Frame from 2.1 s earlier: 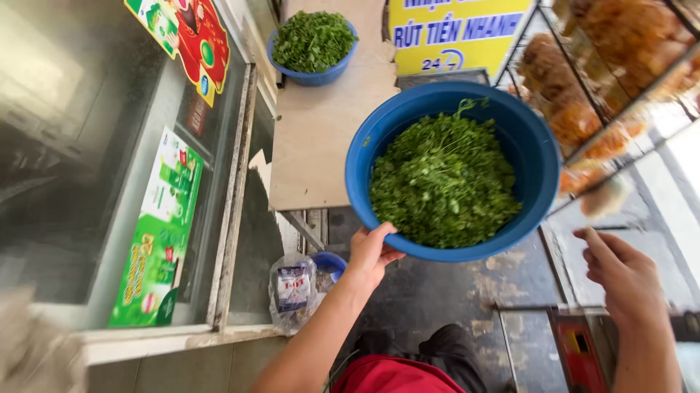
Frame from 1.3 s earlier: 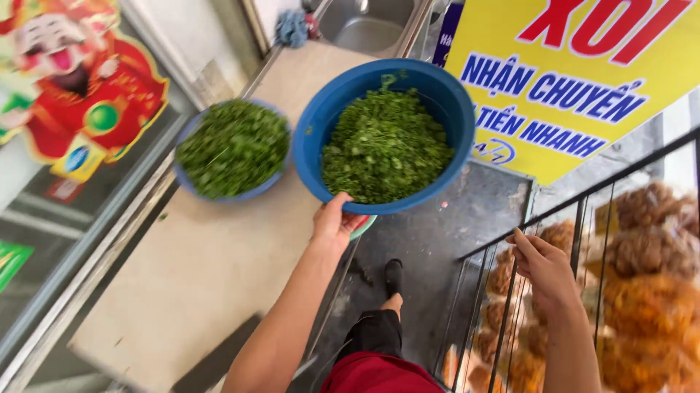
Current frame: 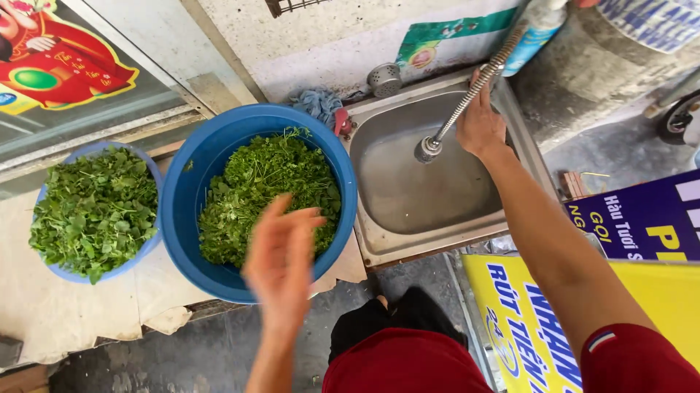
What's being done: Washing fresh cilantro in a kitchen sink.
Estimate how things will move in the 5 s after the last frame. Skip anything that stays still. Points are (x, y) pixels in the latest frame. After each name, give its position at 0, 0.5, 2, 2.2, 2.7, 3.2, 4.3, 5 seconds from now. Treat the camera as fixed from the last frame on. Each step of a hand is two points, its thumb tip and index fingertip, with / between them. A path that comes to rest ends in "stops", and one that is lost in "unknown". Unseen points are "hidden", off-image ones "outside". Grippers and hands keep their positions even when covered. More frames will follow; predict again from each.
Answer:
round sink drain stopper: hidden hidden hidden hidden (401, 174) (384, 184) (394, 169) (383, 180)
left hand: (303, 228)/(286, 197) (393, 176)/(401, 172) (388, 184)/(389, 183) (391, 184)/(391, 183) (393, 173)/(399, 174) (382, 182)/(377, 188) (399, 174)/(388, 172) (387, 179)/(378, 181)
right hand: (461, 116)/(483, 70) (457, 101)/(478, 64) (421, 187)/(419, 178) (417, 191)/(413, 176) (411, 161)/(406, 170) (441, 150)/(428, 128) (460, 140)/(437, 125) (471, 72)/(468, 60)

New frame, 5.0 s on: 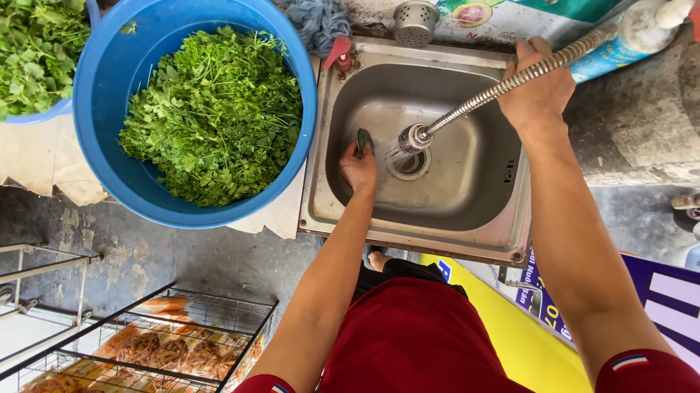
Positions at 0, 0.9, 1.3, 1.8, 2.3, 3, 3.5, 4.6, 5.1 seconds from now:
large blue basin of cilantro: (195, 110) (195, 110) (195, 110) (195, 110) (228, 100) (427, 138) (417, 139) (412, 128) (412, 128)
round sink drain stopper: (364, 143) (373, 140) (407, 156) (401, 158) (401, 158) hidden hidden hidden hidden
flexible metal faucet with spray head: (415, 138) (415, 138) (415, 138) (415, 138) (390, 125) (405, 157) (428, 140) (445, 135) hidden
chrome tap lever: (529, 60) (527, 76) (536, 66) (503, 82) (517, 80) (517, 80) (517, 80) hidden hidden
left hand: (368, 145)/(359, 142) (375, 143)/(366, 136) (410, 170)/(408, 171) (389, 181)/(389, 152) (131, 161)/(126, 147) (327, 165)/(330, 153) (337, 160)/(305, 120) (290, 159)/(264, 129) (91, 182)/(96, 171)
right hand: (512, 65)/(517, 47) (448, 137)/(440, 107) (516, 85)/(536, 41) (483, 120)/(502, 67) (410, 109)/(403, 103) (422, 142)/(417, 138) (429, 134)/(438, 126) (505, 80)/(504, 90) (214, 107)/(219, 107)

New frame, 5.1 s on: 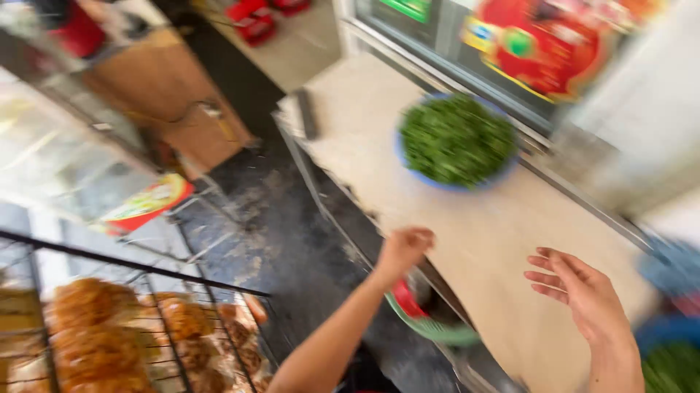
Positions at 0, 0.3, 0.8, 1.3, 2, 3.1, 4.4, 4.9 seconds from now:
light blue colander of herbs: (458, 140) (458, 140) (488, 99) (317, 1) outside outside outside outside
left hand: (429, 242)/(431, 235) (350, 208)/(351, 203) (322, 122)/(330, 120) (264, 9)/(283, 25) outside outside outside outside

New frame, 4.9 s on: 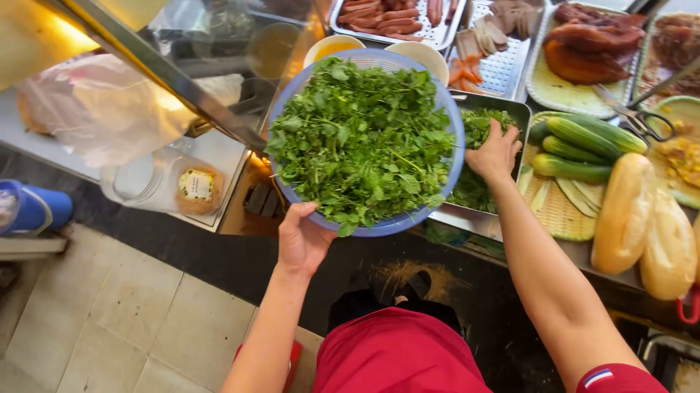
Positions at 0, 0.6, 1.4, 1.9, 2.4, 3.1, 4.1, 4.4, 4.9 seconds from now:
light blue colander of herbs: (365, 142) (431, 157) (463, 173) (451, 149) (339, 144) (337, 158) (338, 159) (333, 170) (339, 175)
handful of green herbs: hidden hidden (437, 129) (509, 84) (538, 91) (476, 148) stops
left hand: (310, 204)/(323, 183) (365, 201)/(378, 180) (388, 204)/(403, 184) (379, 184)/(388, 178) (283, 197)/(298, 174) (278, 216)/(293, 194) (282, 219)/(299, 194) (276, 228)/(292, 207) (278, 232)/(296, 211)
right hand: (465, 150)/(495, 118) (415, 156)/(443, 59) (462, 157)/(470, 103) (517, 104)/(536, 49) (541, 117)/(558, 75) (465, 199)/(444, 158) (497, 122)/(502, 111) (524, 118)/(530, 114) (517, 119)/(526, 121)

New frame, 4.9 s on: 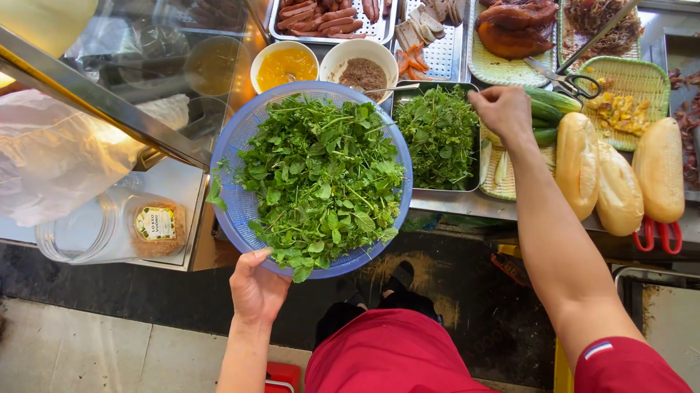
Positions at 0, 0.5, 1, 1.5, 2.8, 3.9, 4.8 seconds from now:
light blue colander of herbs: (312, 180) (315, 174) (318, 174) (314, 178) outside outside outside
left hand: (260, 251)/(274, 226) (265, 248)/(278, 220) (266, 247)/(281, 224) (259, 247)/(275, 224) outside outside outside
right hand: (467, 97)/(474, 98) (480, 95)/(478, 99) (473, 82)/(474, 83) (478, 60)/(480, 60) outside outside outside

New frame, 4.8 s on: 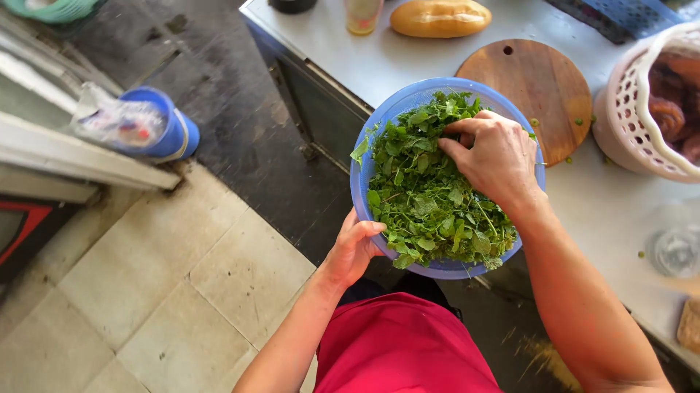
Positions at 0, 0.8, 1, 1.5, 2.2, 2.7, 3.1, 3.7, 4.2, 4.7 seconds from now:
light blue colander of herbs: (447, 178) (472, 199) (484, 207) (496, 192) (501, 183) (504, 190) (507, 191) (507, 187) (514, 176) (558, 210)
left hand: (378, 226)/(388, 198) (392, 209)/(411, 197) (402, 215)/(422, 199) (417, 199)/(438, 185) (425, 189)/(445, 181) (426, 194)/(446, 187) (429, 195)/(449, 188) (431, 192)/(450, 184) (440, 188)/(458, 182) (482, 228)/(495, 221)
right hand: (442, 149)/(450, 135) (501, 162)/(505, 150) (499, 185)/(505, 170) (554, 181)/(540, 186) (573, 191)/(579, 182) (578, 191)/(582, 187) (585, 193)/(586, 191) (604, 209)/(608, 207) (641, 345)/(652, 349) (536, 217)/(578, 205)

